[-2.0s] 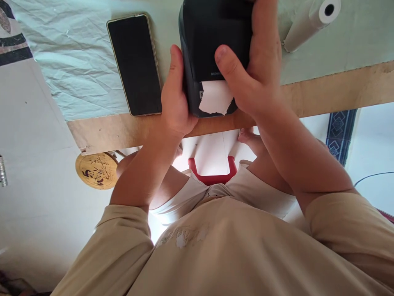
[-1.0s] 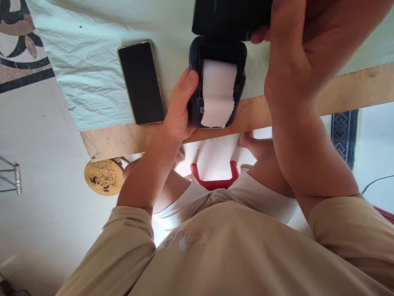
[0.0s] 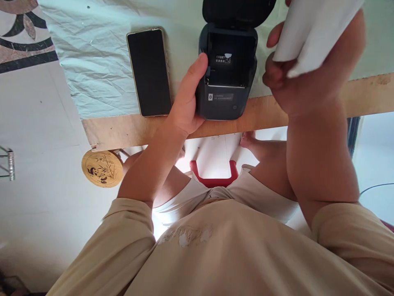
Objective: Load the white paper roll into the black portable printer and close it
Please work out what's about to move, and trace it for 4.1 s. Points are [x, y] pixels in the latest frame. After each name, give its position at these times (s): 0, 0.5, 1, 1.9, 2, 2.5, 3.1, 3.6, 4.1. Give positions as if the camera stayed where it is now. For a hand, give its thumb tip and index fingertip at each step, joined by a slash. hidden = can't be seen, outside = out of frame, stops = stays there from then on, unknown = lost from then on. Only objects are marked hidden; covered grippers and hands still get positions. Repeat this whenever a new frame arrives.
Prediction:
thin white paper roll with wide core: [283, 50] [310, 41] [276, 56] [272, 48] stops
thick white paper roll with narrow core: [313, 36] [313, 36] [313, 36] [335, 16] [328, 28] outside [228, 53] [227, 54] [226, 59]
left hand: [204, 41]/[231, 64] [201, 49]/[231, 54] [203, 51]/[229, 53] [196, 55]/[218, 58] [195, 55]/[217, 57] [201, 51]/[224, 54] [207, 57]/[219, 57] [219, 74]/[212, 52] [223, 79]/[204, 37]

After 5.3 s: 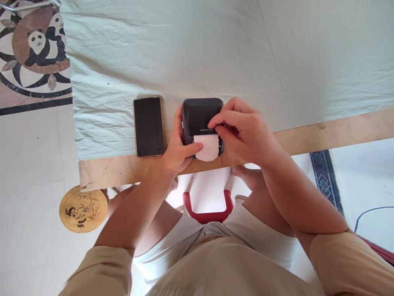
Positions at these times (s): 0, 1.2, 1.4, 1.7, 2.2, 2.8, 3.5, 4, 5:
black portable printer: [203, 128] [210, 131] [209, 129] [208, 130] [210, 134] [211, 135] [209, 131] stops
thick white paper roll with narrow core: hidden hidden hidden hidden [211, 129] [215, 131] [275, 104] [267, 109] [267, 109]
left hand: [204, 144]/[186, 105] [187, 119]/[208, 117] [187, 118]/[207, 118] [186, 119]/[200, 122] [195, 123]/[205, 121] [201, 125]/[208, 117] [193, 121]/[205, 123] stops
right hand: [222, 128]/[209, 127] [225, 140]/[212, 114] [221, 140]/[208, 113] [214, 146]/[203, 113] [245, 102]/[238, 101] [222, 137]/[215, 121] [262, 102]/[269, 101] [265, 116]/[279, 86] [226, 123]/[219, 88]

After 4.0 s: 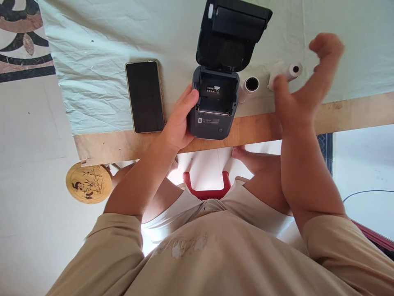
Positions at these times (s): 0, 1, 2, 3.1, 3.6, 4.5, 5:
thin white paper roll with wide core: [248, 88] [259, 71] [211, 98] hidden hidden hidden hidden
left hand: [194, 89]/[209, 91] [196, 88]/[209, 90] [207, 105]/[203, 82] [204, 101]/[207, 91] [208, 101]/[209, 91] [207, 99]/[207, 92] [196, 87]/[211, 88]
right hand: [279, 88]/[305, 47] [238, 89]/[235, 33] [217, 123]/[214, 116] [221, 114]/[227, 68] [225, 112]/[230, 71] [225, 109]/[229, 68] [224, 105]/[229, 68]

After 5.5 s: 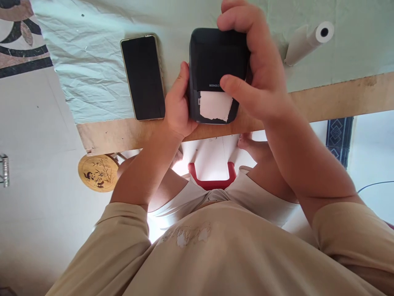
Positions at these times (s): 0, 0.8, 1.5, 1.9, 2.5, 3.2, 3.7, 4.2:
black portable printer: [217, 76] [221, 80] [225, 81] [219, 78] stops
thin white paper roll with wide core: hidden [223, 71] [228, 79] [318, 22] [273, 41] [261, 56] stops
thick white paper roll with narrow core: [310, 43] [310, 43] [310, 43] [310, 43] [310, 43] [310, 43] [331, 14] hidden
left hand: [185, 59]/[214, 64] [197, 56]/[222, 66] [208, 63]/[224, 66] [194, 57]/[220, 65] [193, 58]/[219, 61] [193, 59]/[217, 64] [194, 57]/[216, 63] [207, 68]/[215, 67]
right hand: [230, 77]/[216, 27] outside/[288, 9] [231, 88]/[223, 61] [294, 37]/[292, 3] [256, 67]/[279, 19] [299, 59]/[328, 10] [318, 44]/outside [260, 53]/outside

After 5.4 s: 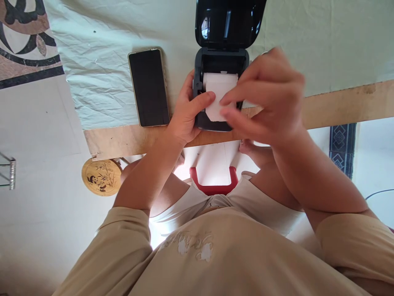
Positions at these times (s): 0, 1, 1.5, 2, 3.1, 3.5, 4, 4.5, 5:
thick white paper roll with narrow core: [220, 85] hidden hidden hidden hidden [229, 84] [232, 90] [375, 10] [313, 42]
left hand: [216, 91]/[211, 73] [221, 107]/[202, 53] [208, 84]/[219, 69] [213, 88]/[217, 73] [190, 69]/[215, 73] [199, 71]/[224, 78] [215, 77]/[226, 81] [206, 74]/[220, 77] [208, 73]/[224, 72]
right hand: [224, 108]/[225, 106] [242, 96]/[236, 88] [233, 105]/[252, 45] [235, 103]/[248, 45] [231, 101]/[241, 42] [275, 32]/[271, 31] [237, 97]/[229, 76] [370, 14]/[357, 12] [290, 66]/[311, 32]

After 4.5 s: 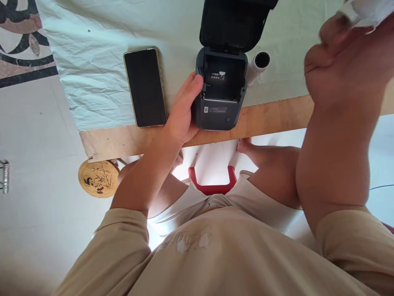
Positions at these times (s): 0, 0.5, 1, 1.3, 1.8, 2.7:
thin white paper roll with wide core: [257, 67] [257, 67] [257, 67] [263, 56] [250, 65] [222, 83]
thick white paper roll with narrow core: [366, 10] [307, 41] stops
right hand: [362, 13]/[349, 11] [285, 65]/[305, 32] [264, 82]/[277, 26] [254, 78]/[264, 26] unknown

